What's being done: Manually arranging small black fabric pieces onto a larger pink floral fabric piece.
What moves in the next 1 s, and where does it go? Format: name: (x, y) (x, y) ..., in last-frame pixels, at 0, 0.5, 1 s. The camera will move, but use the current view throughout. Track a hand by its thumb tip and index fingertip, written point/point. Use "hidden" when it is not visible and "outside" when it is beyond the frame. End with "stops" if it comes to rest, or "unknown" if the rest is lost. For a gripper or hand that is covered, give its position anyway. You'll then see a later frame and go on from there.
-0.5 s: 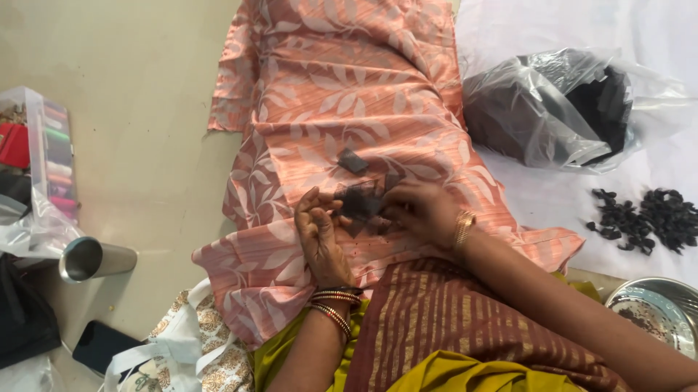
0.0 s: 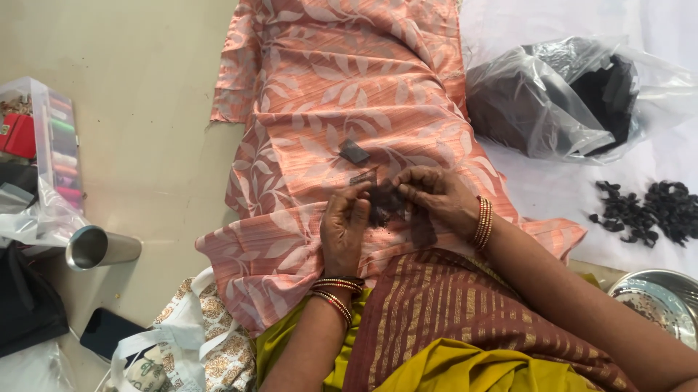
bunch of small black fabric pieces: (384, 199) (379, 213) (380, 220)
left hand: (358, 199)/(363, 188) (374, 205)/(366, 207) (346, 196)/(352, 197)
right hand: (401, 190)/(394, 191) (389, 210)/(381, 196) (388, 177)/(376, 162)

